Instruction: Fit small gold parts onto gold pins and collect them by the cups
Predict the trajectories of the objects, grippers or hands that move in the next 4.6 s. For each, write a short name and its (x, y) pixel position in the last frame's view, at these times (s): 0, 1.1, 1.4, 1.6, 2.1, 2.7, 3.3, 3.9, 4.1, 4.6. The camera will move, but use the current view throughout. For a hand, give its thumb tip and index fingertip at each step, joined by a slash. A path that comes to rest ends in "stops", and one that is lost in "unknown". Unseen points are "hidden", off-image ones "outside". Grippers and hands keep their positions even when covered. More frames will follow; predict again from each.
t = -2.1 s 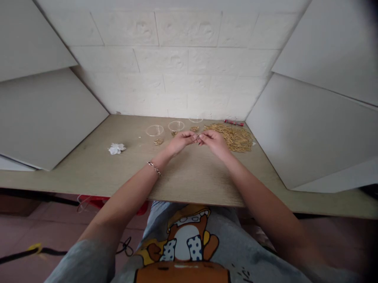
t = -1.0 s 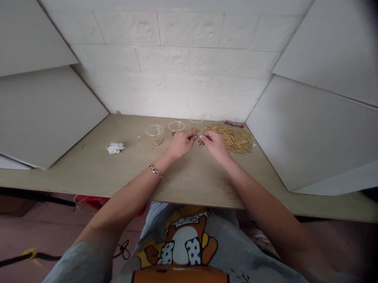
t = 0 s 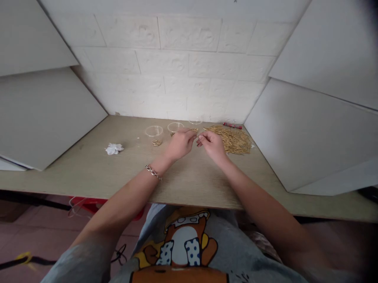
right hand: (198, 136)/(198, 139) (198, 138)/(198, 140) (199, 138)/(199, 140) (199, 138)/(199, 140) (198, 139)/(198, 142) (199, 140)/(199, 142) (199, 138)/(198, 139) (200, 132)/(204, 141) stops

